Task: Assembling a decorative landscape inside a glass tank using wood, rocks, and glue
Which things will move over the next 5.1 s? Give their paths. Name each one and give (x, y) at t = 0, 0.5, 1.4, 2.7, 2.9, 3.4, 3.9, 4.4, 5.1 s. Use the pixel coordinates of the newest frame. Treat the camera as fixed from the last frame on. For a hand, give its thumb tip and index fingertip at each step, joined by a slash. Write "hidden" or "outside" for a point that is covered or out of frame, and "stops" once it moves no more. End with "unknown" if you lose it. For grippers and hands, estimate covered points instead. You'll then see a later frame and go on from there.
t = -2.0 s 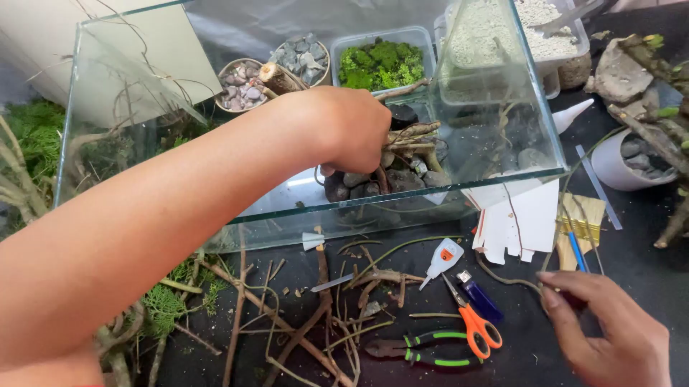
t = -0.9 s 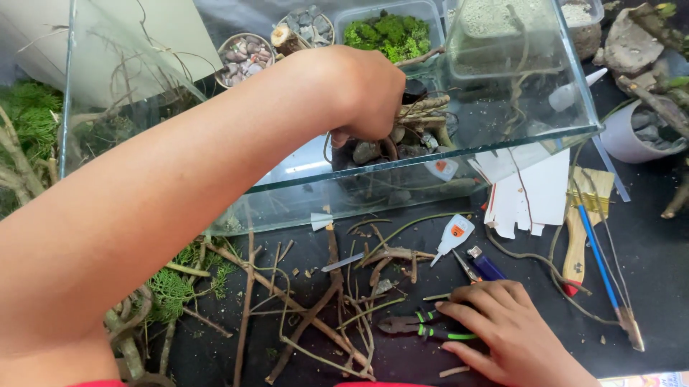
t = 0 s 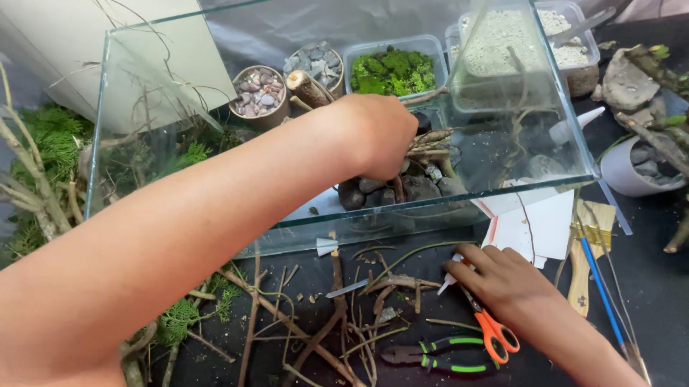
small white glue bottle with orange label: (453, 269) (640, 232) hidden hidden hidden hidden hidden hidden hidden
left hand: (389, 156)/(388, 153) (391, 150)/(391, 153) (389, 149)/(392, 157) (397, 151)/(407, 145) (396, 141)/(401, 145) (394, 155)/(395, 154) (391, 154)/(391, 156) (397, 164)/(399, 160) (399, 157)/(400, 158)
right hand: (478, 286)/(450, 268) (607, 189)/(612, 236) (472, 111)/(466, 123) (468, 122)/(460, 134) (468, 119)/(463, 133) (468, 120)/(460, 134) (470, 122)/(463, 137) (469, 123)/(460, 136) (475, 116)/(455, 118)

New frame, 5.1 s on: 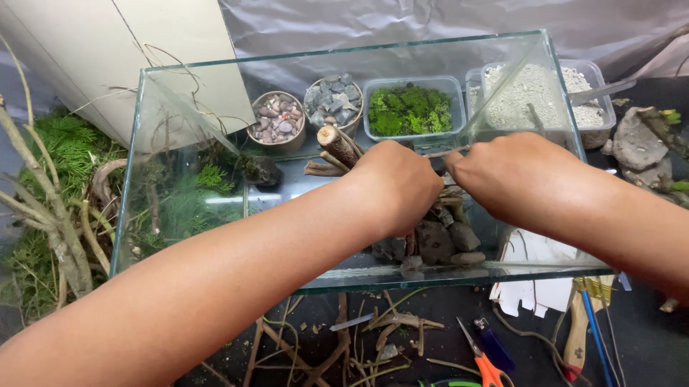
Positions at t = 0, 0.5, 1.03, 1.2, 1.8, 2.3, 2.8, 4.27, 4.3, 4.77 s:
left hand: (413, 208)/(413, 207) (416, 195)/(415, 206) (420, 193)/(416, 208) (417, 195)/(415, 208) (418, 196)/(419, 208) (415, 197)/(417, 213) (415, 196)/(417, 213) (416, 196)/(416, 213) (416, 196)/(416, 213) (422, 190)/(419, 205)
right hand: (490, 176)/(470, 174) (501, 180)/(473, 170) (501, 177)/(474, 172) (507, 174)/(480, 175) (497, 179)/(479, 173) (498, 180)/(476, 175) (499, 178)/(477, 172) (487, 186)/(472, 186) stops

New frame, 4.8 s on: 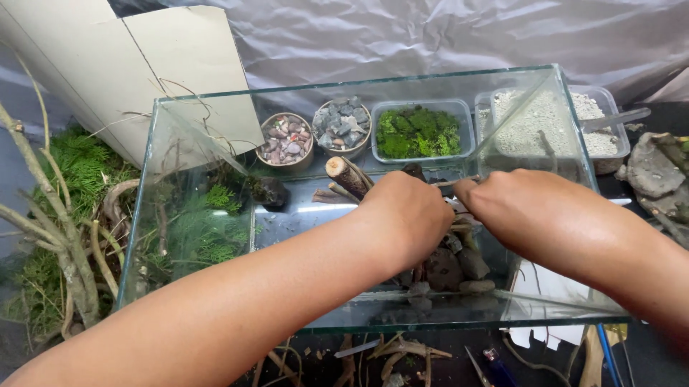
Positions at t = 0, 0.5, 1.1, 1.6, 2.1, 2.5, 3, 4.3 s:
small white glue bottle with orange label: hidden hidden (639, 156) (586, 374) outside outside (555, 381) (555, 381)
orange-handled scissors: (480, 372) (480, 372) (480, 372) (480, 372) (480, 372) (480, 372) (480, 372) outside
left hand: (429, 221)/(426, 234) (424, 222)/(425, 236) (425, 219)/(422, 236) (426, 226)/(424, 240) (425, 228)/(421, 227) (414, 225)/(414, 230) stops
right hand: (498, 217)/(482, 214) (516, 201)/(501, 203) (615, 172)/(630, 141) outside/(574, 360) outside/(550, 382) outside/(575, 381) outside/(589, 386) outside

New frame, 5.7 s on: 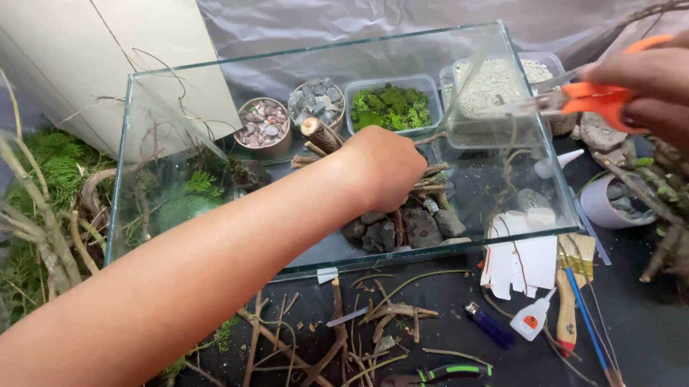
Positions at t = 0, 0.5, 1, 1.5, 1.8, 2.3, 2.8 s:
left hand: (395, 181)/(395, 186) (401, 180)/(401, 195) stops
right hand: (645, 98)/(591, 70) (483, 157)/(485, 174) (478, 161)/(473, 179) (471, 163)/(469, 178) (474, 165)/(469, 181) (473, 173)/(466, 184) (474, 174)/(467, 189)

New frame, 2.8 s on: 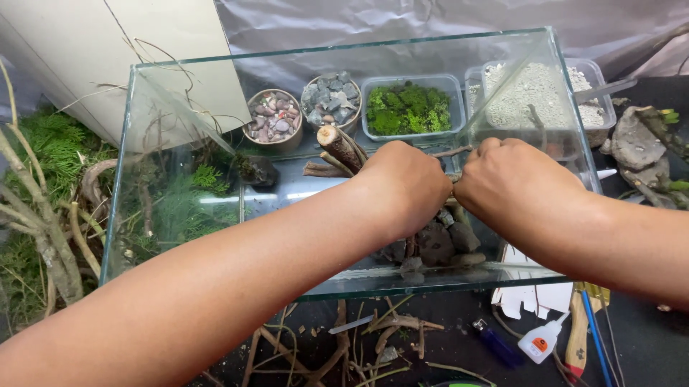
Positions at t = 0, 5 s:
left hand: (420, 194)/(420, 209) (412, 124)/(384, 143)

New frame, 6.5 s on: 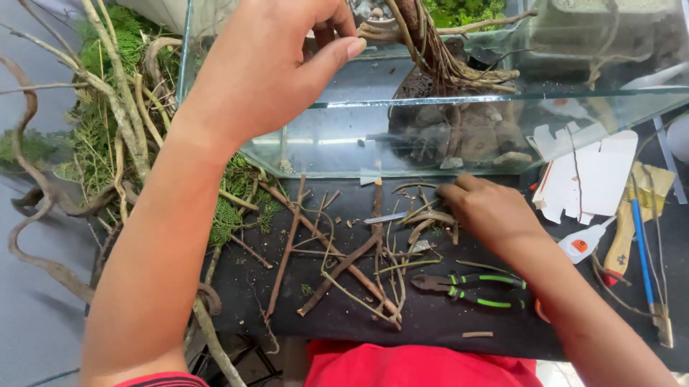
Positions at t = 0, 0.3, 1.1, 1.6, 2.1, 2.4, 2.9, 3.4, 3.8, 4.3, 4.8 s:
long curved green vine: (428, 205) (455, 203) (450, 194) (439, 205) (472, 210) stops
short thin curved twig: (412, 185) (412, 185) (412, 185) (420, 185) (458, 182) (542, 218) outside hidden hidden hidden hidden
left hand: (357, 42)/(344, 47) (357, 44)/(341, 50) (373, 200)/(388, 197) (380, 198)/(388, 199) (423, 202)/(415, 205) (505, 228)/(492, 237) outside outside outside outside outside/(477, 4)
right hand: (455, 208)/(455, 198) (473, 210)/(469, 192) (498, 210)/(495, 196) (470, 218)/(467, 207) (496, 227)/(497, 212) (555, 242)/(551, 218) outside outside (515, 2)/(518, 15) (481, 7)/(487, 44) (475, 12)/(478, 59)

